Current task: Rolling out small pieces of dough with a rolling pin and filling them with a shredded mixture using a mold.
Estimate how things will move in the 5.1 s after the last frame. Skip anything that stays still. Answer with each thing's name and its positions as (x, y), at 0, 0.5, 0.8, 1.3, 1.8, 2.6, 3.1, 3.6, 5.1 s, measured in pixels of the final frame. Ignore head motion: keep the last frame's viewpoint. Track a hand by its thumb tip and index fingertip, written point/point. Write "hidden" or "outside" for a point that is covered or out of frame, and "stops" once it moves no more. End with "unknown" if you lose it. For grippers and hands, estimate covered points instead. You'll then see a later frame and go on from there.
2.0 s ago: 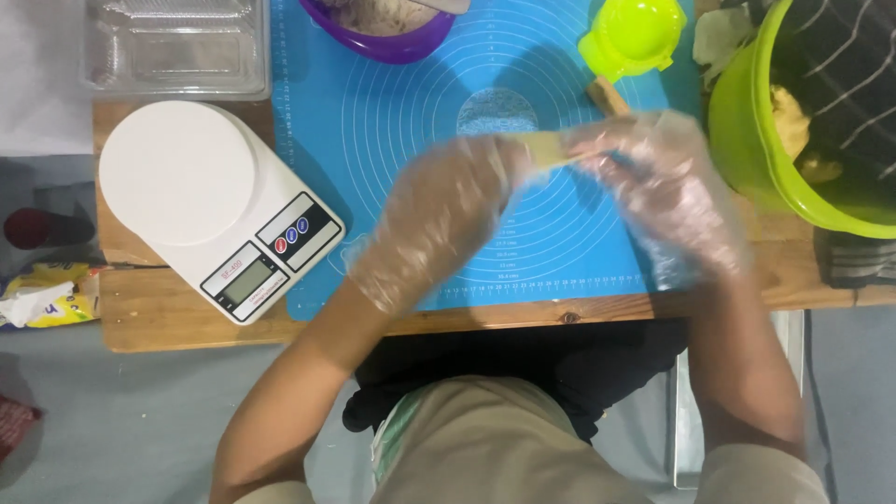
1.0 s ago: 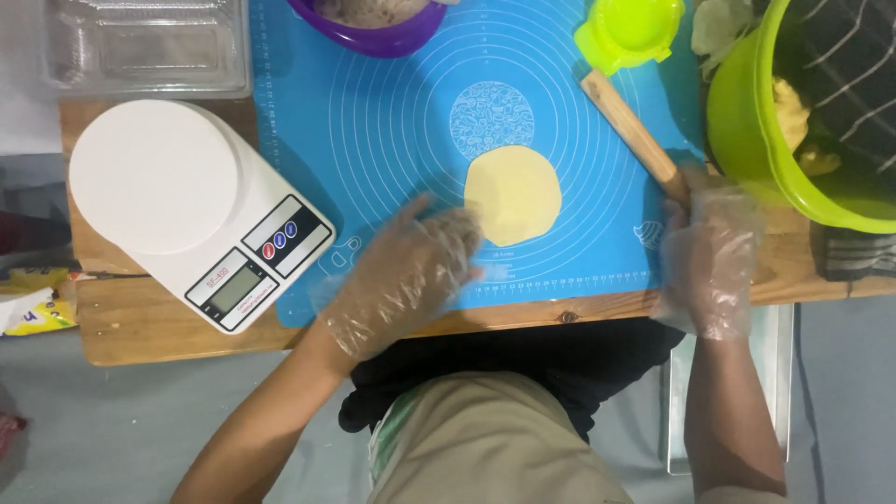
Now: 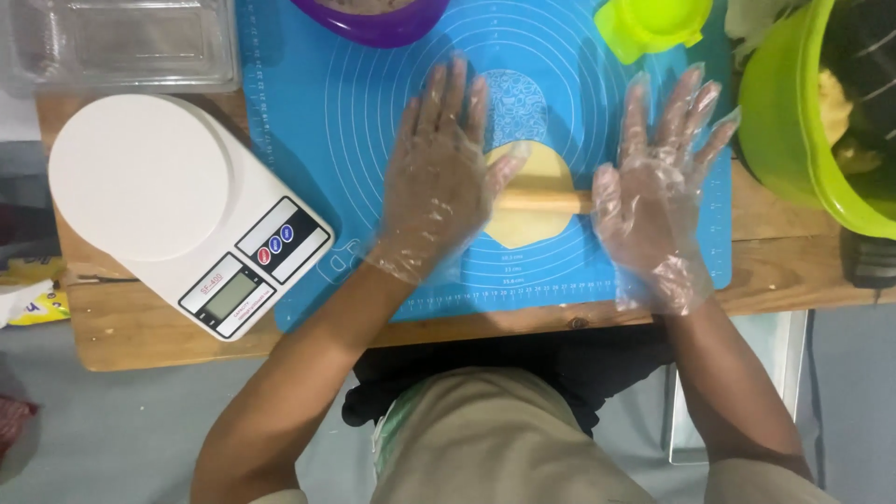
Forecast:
wooden rolling pin: (540, 200) (544, 161) (544, 146) (549, 134) (546, 143) (547, 160) (553, 143) (564, 135) (544, 130)
left hand: (524, 153)/(476, 69) (529, 82)/(478, 9) (531, 53)/outside (526, 28)/outside (525, 37)/outside (528, 61)/outside (545, 17)/(488, 41) (559, 63)/(493, 49) (548, 65)/(486, 58)
right hand: (599, 156)/(648, 79) (610, 91)/(666, 16) (621, 63)/outside (637, 28)/outside (634, 47)/outside (622, 72)/(660, 0) (660, 30)/outside (662, 27)/outside (587, 110)/(618, 122)

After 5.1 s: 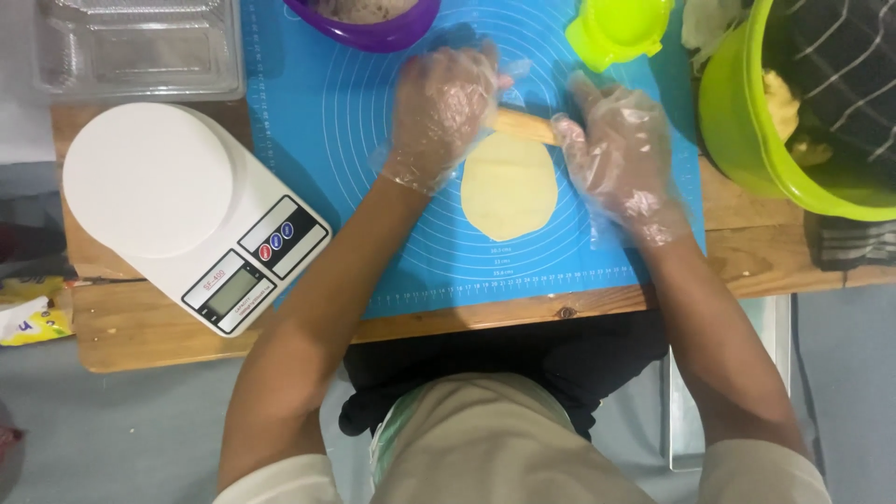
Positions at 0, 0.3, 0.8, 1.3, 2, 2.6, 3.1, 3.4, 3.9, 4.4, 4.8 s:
flat round dough sheet: (510, 185) (510, 185) (510, 185) (510, 185) (510, 185) (510, 185) (510, 185) (510, 185) (518, 195) (521, 202) (529, 216)
wooden rolling pin: (524, 126) (522, 131) (528, 157) (524, 169) (520, 202) (523, 233) (513, 252) (536, 258) (659, 151) (651, 136) (673, 140)
left hand: (525, 72)/(469, 66) (519, 75)/(469, 78) (502, 90)/(477, 49) (488, 120)/(459, 64) (469, 177)/(451, 126) (478, 254)/(453, 195) (482, 304)/(455, 241) (490, 171)/(461, 171) (502, 124)/(503, 130) (485, 129)/(487, 143) (507, 189)/(504, 192)
right hand: (562, 110)/(592, 122) (554, 112)/(565, 96) (579, 101)/(602, 63) (576, 128)/(593, 78) (579, 178)/(587, 142) (578, 243)/(597, 185) (569, 265)/(570, 216) (580, 282)/(580, 252) (702, 183)/(706, 149) (673, 182)/(700, 143) (546, 209)/(572, 174)

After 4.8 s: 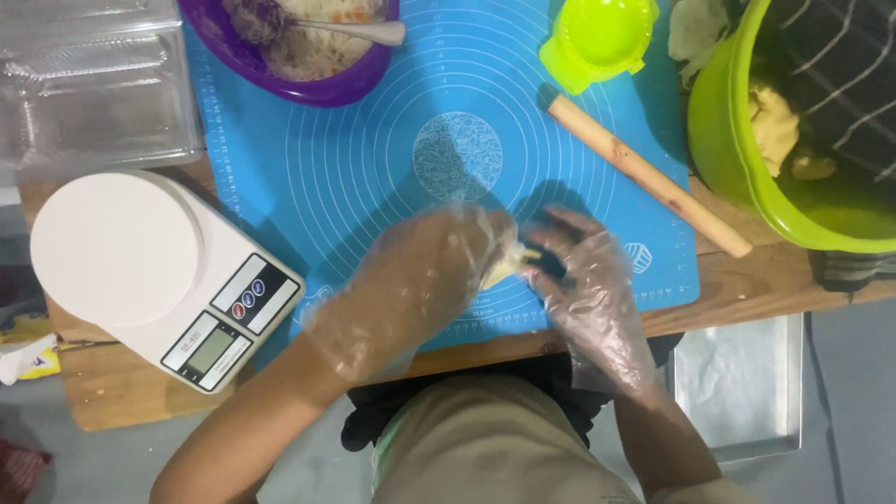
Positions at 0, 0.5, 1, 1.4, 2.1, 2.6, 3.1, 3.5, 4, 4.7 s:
flat round dough sheet: (501, 263) (528, 293) (480, 228) stops
wooden rolling pin: (648, 175) (648, 175) (648, 175) (635, 176) (495, 260) (501, 222) (501, 191) (505, 174) (508, 172) (504, 184)
left hand: (471, 248)/(470, 247) (470, 291)/(475, 286) (436, 217)/(419, 201) (443, 259)/(436, 206) (461, 243)/(420, 173) (466, 174)/(412, 107) (449, 100)/(406, 60) (437, 67)/(413, 71) (439, 55)/(412, 59) (445, 125)/(442, 160)
right hand: (516, 260)/(541, 223) (562, 298)/(557, 278) (540, 178)/(541, 153) (637, 200)/(654, 168) (520, 261)/(526, 212) (564, 188)/(609, 111) (574, 134)/(595, 168) (570, 98)/(600, 136) (598, 100)/(614, 102) (539, 192)/(549, 162)

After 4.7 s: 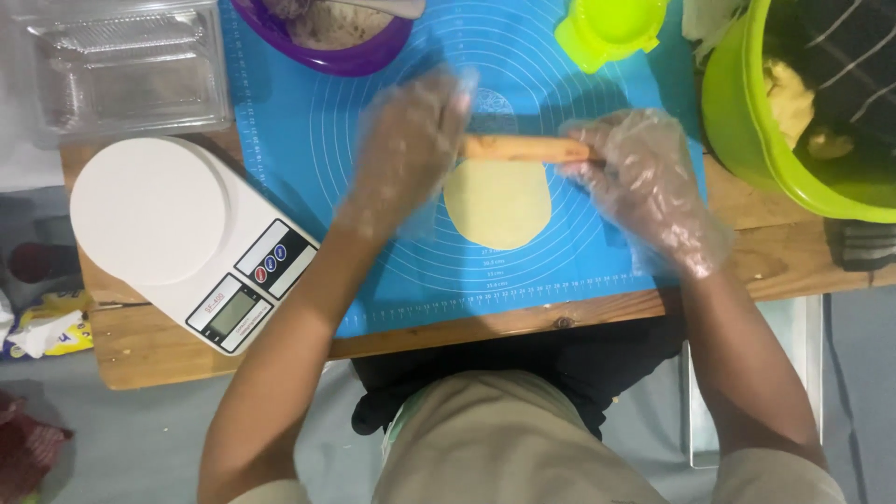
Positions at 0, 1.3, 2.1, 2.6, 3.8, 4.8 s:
wooden rolling pin: (524, 148) (496, 162) (507, 153) (504, 153) (508, 129) (511, 211)
left hand: (468, 87)/(464, 124) (437, 85)/(439, 65) (412, 38)/(412, 28) (455, 69)/(472, 57) (451, 134)/(444, 134) (470, 198)/(452, 144)
right hand: (557, 163)/(566, 136) (549, 90)/(604, 21) (582, 49)/(625, 77) (553, 94)/(613, 20) (553, 154)/(557, 115) (554, 196)/(564, 144)

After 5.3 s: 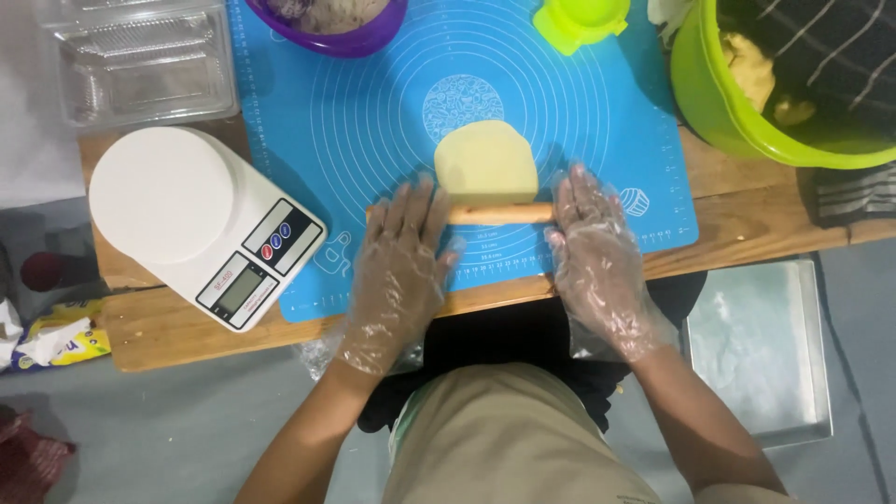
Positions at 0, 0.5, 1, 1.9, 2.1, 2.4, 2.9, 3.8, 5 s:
flat round dough sheet: (486, 169) (486, 169) (486, 169) (486, 169) (486, 169) (486, 169) (486, 169) (486, 169) (502, 181)
wooden rolling pin: (486, 214) (493, 222) (500, 151) (507, 166) (510, 134) (510, 128) (503, 148) (494, 114) (644, 136)
left hand: (460, 254)/(444, 194) (461, 275)/(447, 210) (483, 106)/(452, 58) (482, 139)/(457, 95) (490, 73)/(459, 45) (488, 69)/(459, 51) (471, 140)/(455, 82) (454, 104)/(436, 82) (486, 125)/(493, 131)
right hand: (543, 228)/(557, 177) (549, 241)/(567, 193) (536, 89)/(566, 29) (542, 134)/(560, 68) (556, 68)/outside (558, 61)/outside (552, 101)/(576, 37) (519, 125)/(514, 71) (683, 191)/(687, 175)

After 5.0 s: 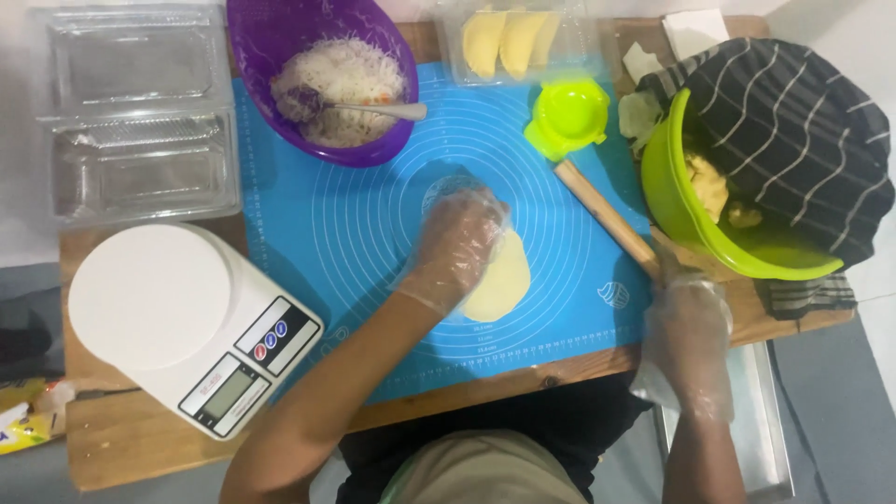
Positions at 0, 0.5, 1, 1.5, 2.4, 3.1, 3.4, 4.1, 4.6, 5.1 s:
flat round dough sheet: (498, 277) (497, 279) (494, 280) (493, 280) hidden (488, 359) (454, 366) (465, 345) (479, 287) (472, 306)
wooden rolling pin: (623, 235) (646, 236) (641, 247) (636, 260) stops
green dumpling mold: (568, 116) (568, 116) (565, 116) (557, 126) (472, 256) (466, 290) stops
left hand: (482, 221)/(488, 226) (496, 224)/(491, 231) (495, 235)/(491, 236) (504, 239)/(502, 240) (492, 327)/(488, 326) (443, 361)/(455, 349) (428, 394)/(455, 382) (451, 361)/(451, 382) (460, 264)/(455, 250) (450, 272)/(456, 260)
right hand: (663, 292)/(665, 276) (644, 289)/(688, 286) (589, 152)/(605, 144) (592, 165)/(593, 173) (518, 302)/(512, 298) (505, 364)/(495, 349) (533, 303)/(515, 284) (510, 277)/(485, 249) (505, 287)/(499, 274) (502, 290)/(502, 267)

